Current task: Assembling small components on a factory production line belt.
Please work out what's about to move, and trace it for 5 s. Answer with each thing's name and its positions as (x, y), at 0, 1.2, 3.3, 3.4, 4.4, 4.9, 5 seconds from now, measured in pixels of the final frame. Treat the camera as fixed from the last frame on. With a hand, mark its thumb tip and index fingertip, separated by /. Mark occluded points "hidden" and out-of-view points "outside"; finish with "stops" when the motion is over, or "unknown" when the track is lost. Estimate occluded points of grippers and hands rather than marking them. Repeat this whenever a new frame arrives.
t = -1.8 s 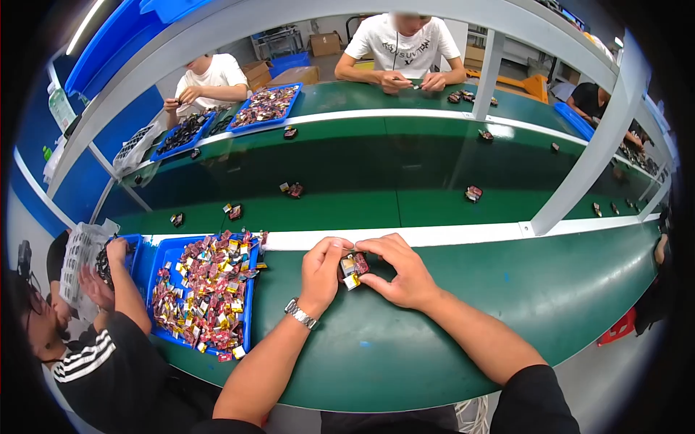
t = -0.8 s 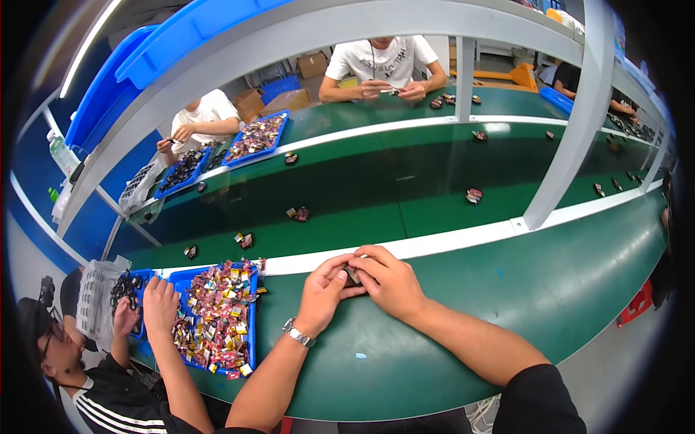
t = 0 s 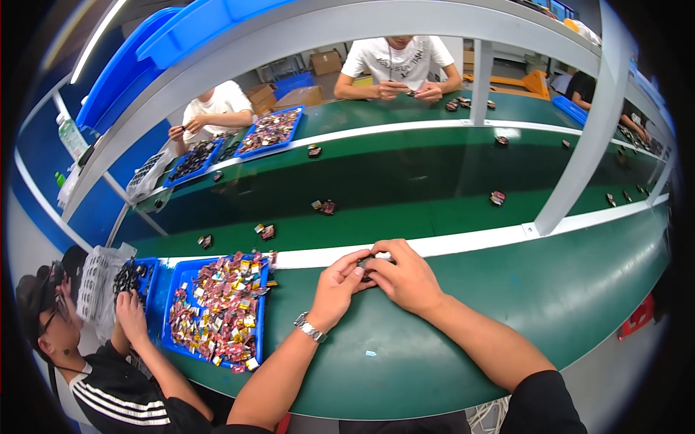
small black component with red circuit board: (371, 265) (373, 267) (382, 266) (382, 265) (385, 269) (371, 269) (367, 270)
right hand: (377, 276)/(375, 267) (374, 272)/(372, 269) (368, 281)/(363, 273) (368, 280)/(363, 273) (368, 280)/(361, 273) (372, 276)/(369, 269) (372, 276)/(369, 269)

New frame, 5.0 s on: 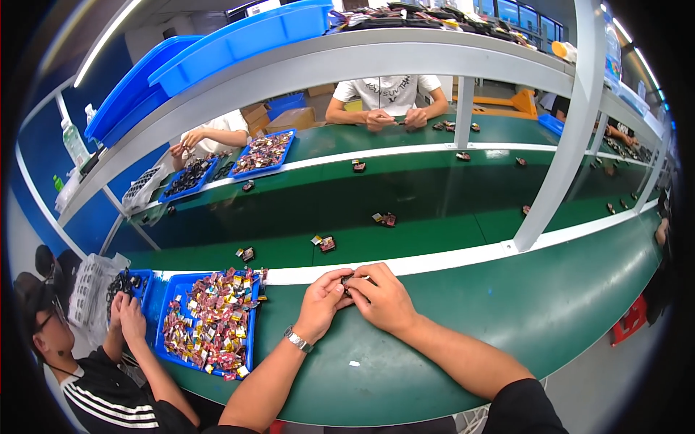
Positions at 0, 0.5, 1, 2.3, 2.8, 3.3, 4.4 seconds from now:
small black component with red circuit board: (347, 284) (335, 288) (344, 297) (523, 233) stops
small black component with red circuit board: (388, 219) (388, 219) (388, 219) (354, 321) (355, 311) (359, 312) (374, 307)
left hand: (341, 285)/(348, 272) (346, 283)/(353, 273) (349, 284)/(353, 278) (360, 291)/(373, 282) (356, 292)/(363, 282) (357, 300)/(365, 283) (360, 294)/(366, 282)
right hand: (354, 291)/(352, 285) (355, 289)/(354, 283) (357, 285)/(358, 276) (379, 314)/(360, 286) (373, 308)/(370, 299) (368, 305)/(368, 300) (368, 304)/(364, 294)

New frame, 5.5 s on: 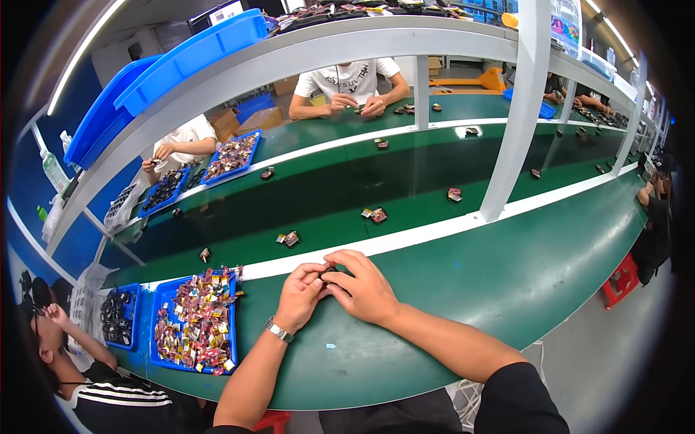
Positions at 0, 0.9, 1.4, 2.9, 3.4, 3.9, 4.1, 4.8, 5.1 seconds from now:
small black component with red circuit board: (327, 276) (328, 279) (325, 263) (390, 211) stops
small black component with red circuit board: (378, 216) (378, 216) (378, 216) (311, 290) (308, 307) (314, 291) (319, 291) (324, 296) (328, 294)
left hand: (320, 280)/(323, 267) (325, 279)/(331, 266) (320, 271)/(320, 252) (411, 365)/(407, 359) (324, 277)/(337, 277) (327, 276)/(334, 269) (330, 280)/(336, 271) (333, 288)/(337, 274) (332, 287)/(335, 275)
right hand: (333, 287)/(327, 277) (341, 282)/(335, 273) (332, 271)/(329, 258) (353, 287)/(347, 258) (344, 303)/(326, 279) (344, 286)/(338, 277) (345, 291)/(344, 284) stops

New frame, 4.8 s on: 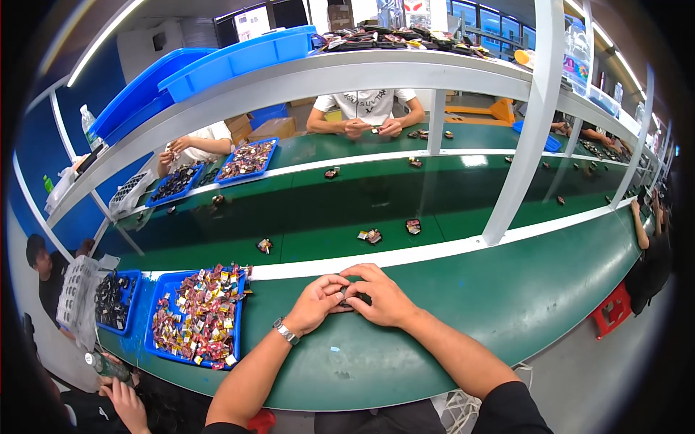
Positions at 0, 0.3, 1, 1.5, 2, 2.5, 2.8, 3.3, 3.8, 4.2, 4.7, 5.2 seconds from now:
small black component with red circuit board: (346, 294) (350, 293) (354, 290) (354, 289) (351, 288) (356, 286) (347, 270) (356, 244) stops
small black component with red circuit board: (372, 235) (372, 235) (372, 235) (372, 235) (372, 235) (372, 235) (372, 235) (418, 230) (351, 297) (343, 294) (348, 295) (350, 296)
left hand: (343, 295)/(347, 282) (342, 293)/(345, 283) (339, 291)/(343, 283) (337, 290)/(339, 281) (337, 289)/(339, 279) (337, 289)/(340, 279) (331, 278)/(331, 261) (335, 281)/(340, 271) (329, 275)/(344, 276) (339, 287)/(348, 274) (344, 293)/(350, 280) (345, 299)/(352, 282)
right hand: (351, 299)/(352, 295) (351, 298)/(350, 294) (346, 300)/(344, 293) (344, 301)/(338, 291) (349, 296)/(347, 289) (346, 296)/(346, 286) (345, 270)/(345, 253) (418, 236)/(432, 216) (369, 299)/(351, 267) (363, 299)/(349, 286) (357, 303)/(353, 296) (355, 298)/(355, 295)

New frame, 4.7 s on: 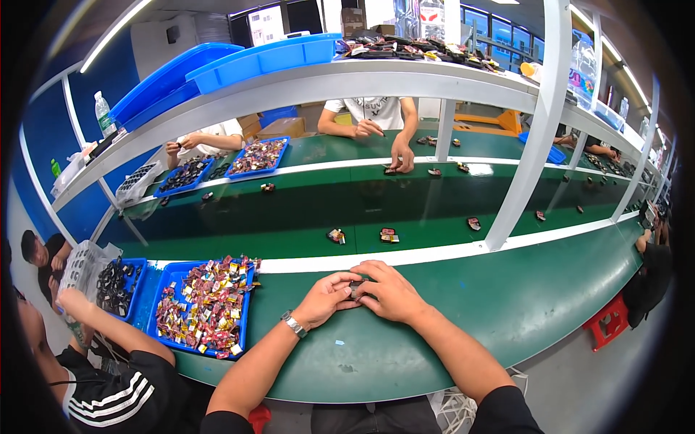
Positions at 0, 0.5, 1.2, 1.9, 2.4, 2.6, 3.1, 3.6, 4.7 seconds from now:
small black component with red circuit board: (356, 289) (359, 290) (356, 286) (354, 285) (354, 285) (354, 285) (352, 287) (352, 290) (369, 241)
small black component with red circuit board: (337, 235) (337, 235) (337, 235) (337, 235) (337, 235) (337, 235) (337, 235) (337, 235) (400, 232)
right hand: (363, 299)/(359, 292) (361, 294)/(361, 291) (357, 294)/(357, 289) (353, 296)/(349, 288) (350, 297)/(344, 285) (355, 290)/(354, 282) (354, 290)/(355, 280) (355, 287)/(356, 278) (409, 237)/(419, 220)

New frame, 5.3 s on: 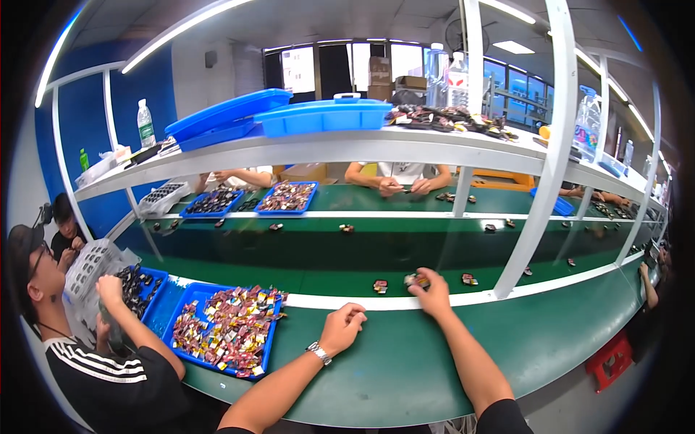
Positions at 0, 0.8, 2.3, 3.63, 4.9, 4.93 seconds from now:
small black component with red circuit board: (417, 280) (388, 311) (397, 313) (404, 313) (404, 305) (406, 304)
right hand: (412, 290)/(418, 272) (380, 323)/(379, 311) (377, 329)/(376, 326) (362, 329)/(360, 319) (371, 326)/(369, 319) (372, 325)/(371, 318)

